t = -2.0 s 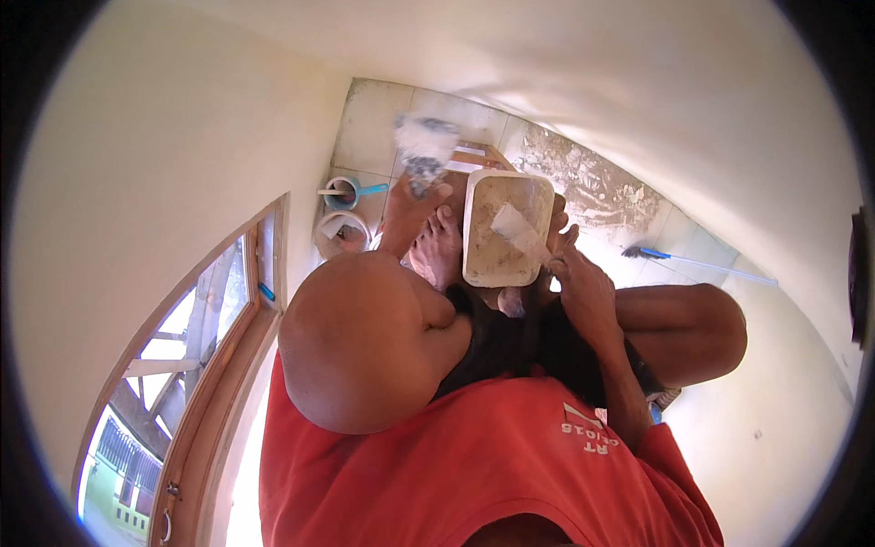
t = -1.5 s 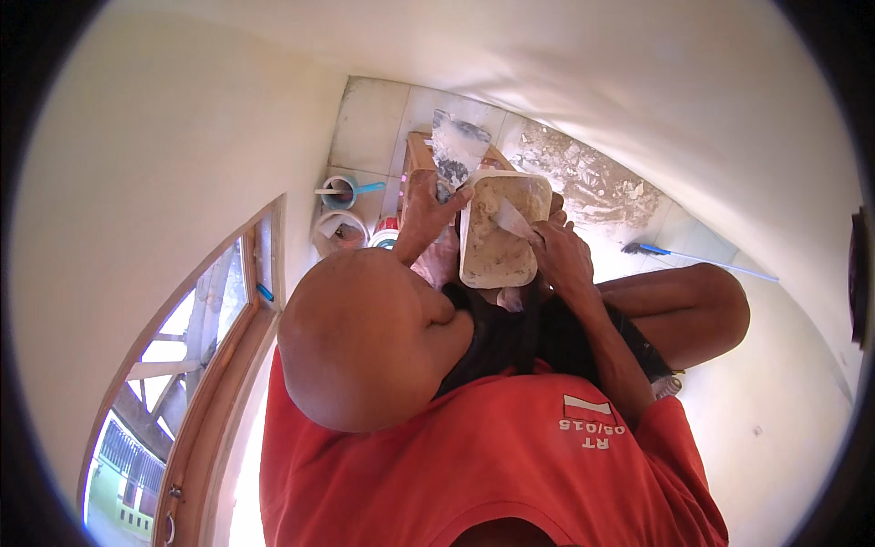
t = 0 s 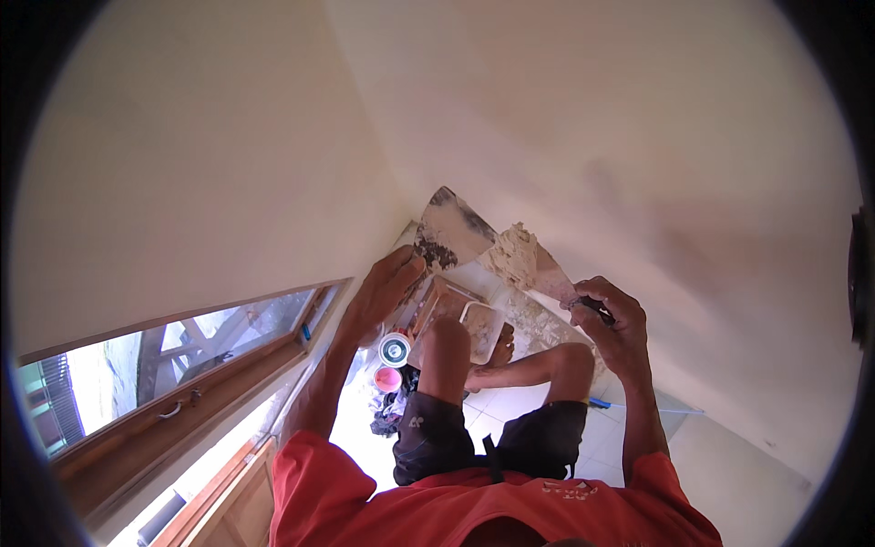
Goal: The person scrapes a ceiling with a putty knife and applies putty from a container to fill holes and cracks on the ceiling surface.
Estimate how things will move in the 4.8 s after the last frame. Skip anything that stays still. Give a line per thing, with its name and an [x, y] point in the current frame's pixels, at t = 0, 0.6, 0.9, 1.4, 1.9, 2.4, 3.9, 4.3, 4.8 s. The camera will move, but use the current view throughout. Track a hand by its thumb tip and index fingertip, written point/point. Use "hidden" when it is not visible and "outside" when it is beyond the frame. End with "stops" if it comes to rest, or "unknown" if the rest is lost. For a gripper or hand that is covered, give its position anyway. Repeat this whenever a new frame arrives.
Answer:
wide putty knife with orange and black handle: [440, 246] hidden hidden hidden hidden hidden hidden hidden outside
narrow putty knife with black handle: [554, 283] hidden hidden [733, 462] hidden hidden hidden hidden hidden

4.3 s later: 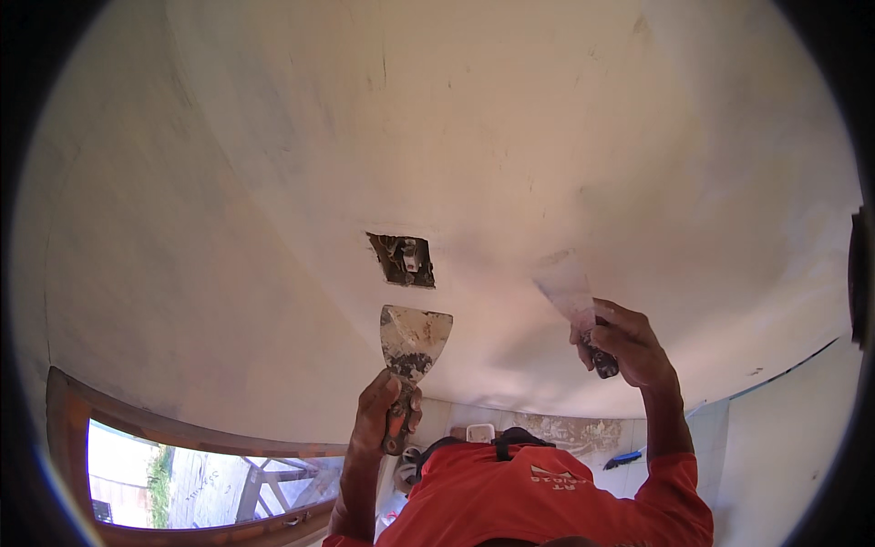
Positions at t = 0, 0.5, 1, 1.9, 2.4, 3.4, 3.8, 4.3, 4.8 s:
wide putty knife with orange and black handle: [410, 364] [413, 367] [422, 359] [442, 351] [434, 347] [438, 346] [428, 347] [411, 334] [404, 323]
narrow putty knife with black handle: [578, 309] [635, 191] [638, 176] hidden hidden hidden [712, 24] [485, 314] [502, 337]
left hand: [392, 379]/[410, 383] [397, 382]/[413, 387] [399, 364]/[413, 370] [438, 347]/[449, 355] [432, 349]/[443, 360] [428, 354]/[439, 368] [417, 356]/[432, 362] [402, 353]/[416, 365] [399, 346]/[411, 365]
right hand: [596, 334]/[575, 318] [649, 242]/[645, 183] [642, 229]/[652, 163] unknown

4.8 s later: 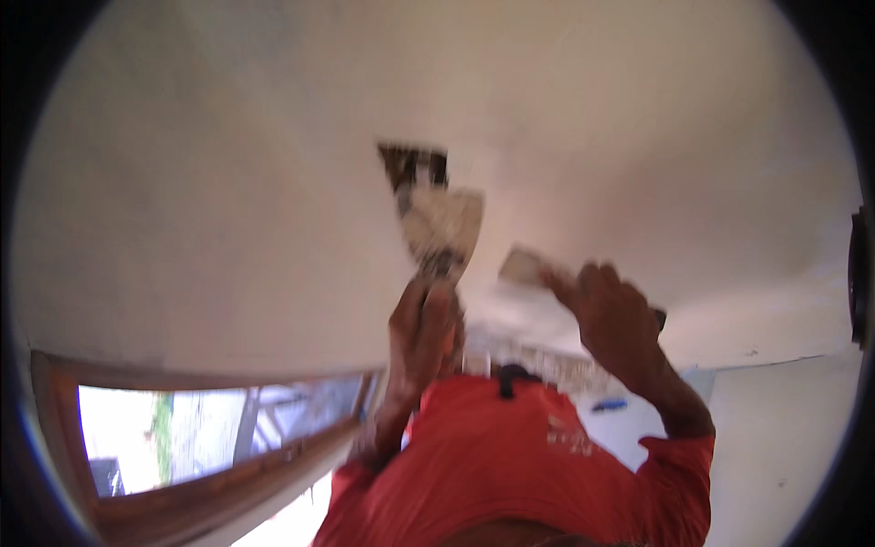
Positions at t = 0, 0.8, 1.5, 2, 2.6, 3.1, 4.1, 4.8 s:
wide putty knife with orange and black handle: [440, 260] [428, 256] [437, 261] [418, 264] [417, 260] [423, 261] stops
narrow putty knife with black handle: [551, 278] hidden hidden outside outside outside outside [425, 1]
left hand: [437, 289]/[448, 309] [425, 281]/[437, 296] [438, 281]/[450, 290] [427, 281]/[438, 286] stops

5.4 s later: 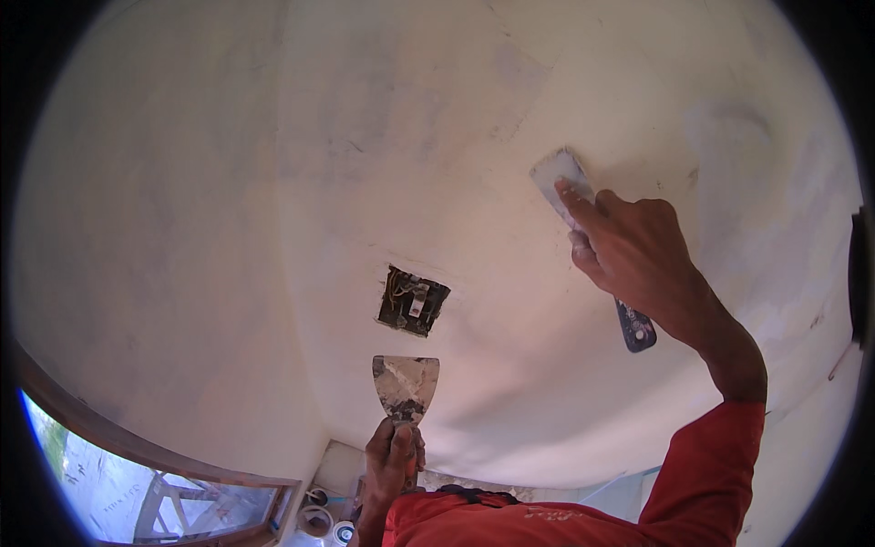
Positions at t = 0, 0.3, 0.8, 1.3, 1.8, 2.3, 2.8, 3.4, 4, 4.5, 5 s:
wide putty knife with orange and black handle: [405, 408] [407, 405] [402, 408] [402, 407] [402, 400] [424, 419] [456, 415] [511, 402] [496, 393] [481, 406] [471, 414]
narrow putty knife with black handle: [580, 215] [565, 170] [528, 190] [539, 216] [523, 326] [479, 381] [436, 354] [411, 405] [439, 428] [434, 438] [433, 439]
left hand: [405, 427]/[415, 436] [405, 424]/[415, 434] [403, 428]/[415, 437] [402, 428]/[412, 437] [399, 419]/[413, 424] [410, 434]/[427, 422] [450, 437]/[456, 431] [406, 435]/[393, 416] [431, 450]/[431, 454] [423, 461]/[421, 464] [424, 460]/[422, 466]
right hand: [585, 233]/[563, 186] [580, 200]/[557, 154] [531, 213]/[524, 164] [538, 235]/[534, 188] [536, 326]/[519, 289] [481, 387]/[470, 377] [475, 417]/[467, 406] [511, 427]/[501, 423] [501, 415]/[502, 400] [487, 426]/[490, 413] [477, 426]/[481, 416]

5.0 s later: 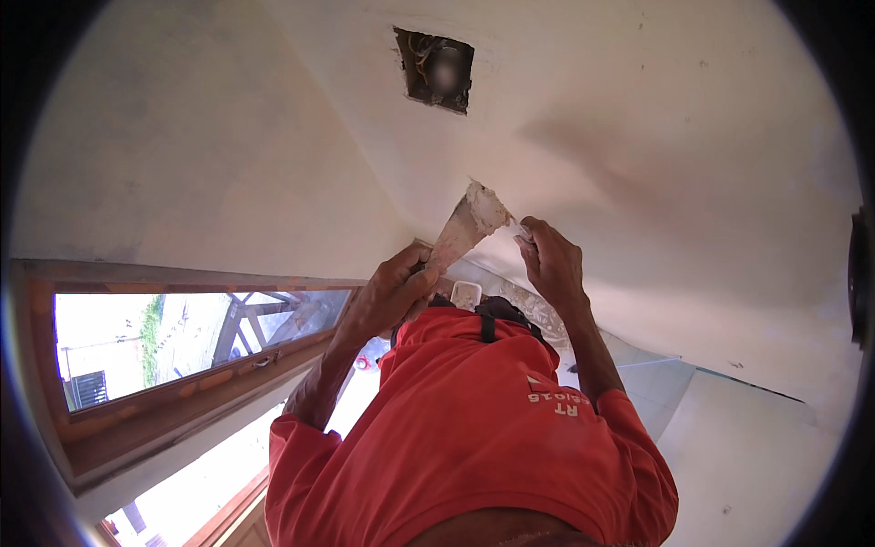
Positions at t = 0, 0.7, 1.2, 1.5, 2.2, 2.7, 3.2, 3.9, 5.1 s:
narrow putty knife with black handle: [451, 243] [448, 243] [455, 252] [450, 254] [442, 244] [435, 246] [418, 234] [412, 217] [432, 212]
left hand: [433, 268]/[434, 277] [426, 267]/[431, 279] [434, 272]/[436, 286] [428, 273]/[425, 286] [425, 259]/[431, 273] [418, 263]/[423, 274] [405, 256]/[412, 265] [398, 236]/[406, 246] [427, 245]/[431, 224]
right hand: [519, 241]/[526, 229] [515, 238]/[516, 238] [519, 233]/[519, 213] [522, 241]/[522, 224] [523, 248]/[520, 227] [519, 238]/[519, 225] [520, 247]/[525, 255] [520, 253]/[523, 247] [519, 248]/[525, 217]

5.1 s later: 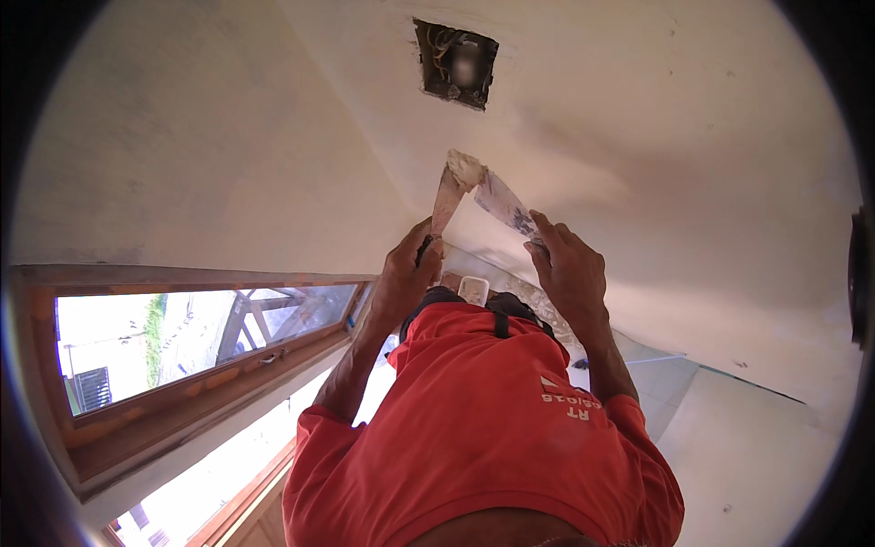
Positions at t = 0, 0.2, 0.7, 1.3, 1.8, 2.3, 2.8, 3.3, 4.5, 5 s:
wide putty knife with orange and black handle: [520, 219] [514, 215] [506, 230] hidden hidden hidden hidden hidden hidden hidden
narrow putty knife with black handle: [443, 212] [453, 209] [451, 199] [428, 212] [420, 186] [419, 184] [404, 190] [419, 185] [393, 191] [379, 204]
left hand: [438, 246]/[441, 223] [451, 246]/[450, 220] [452, 238]/[452, 214] [419, 248]/[431, 258] [424, 228]/[435, 238] [428, 222]/[438, 232] [411, 217]/[424, 230] [429, 219]/[430, 216] [404, 223]/[413, 228] [394, 231]/[403, 238]

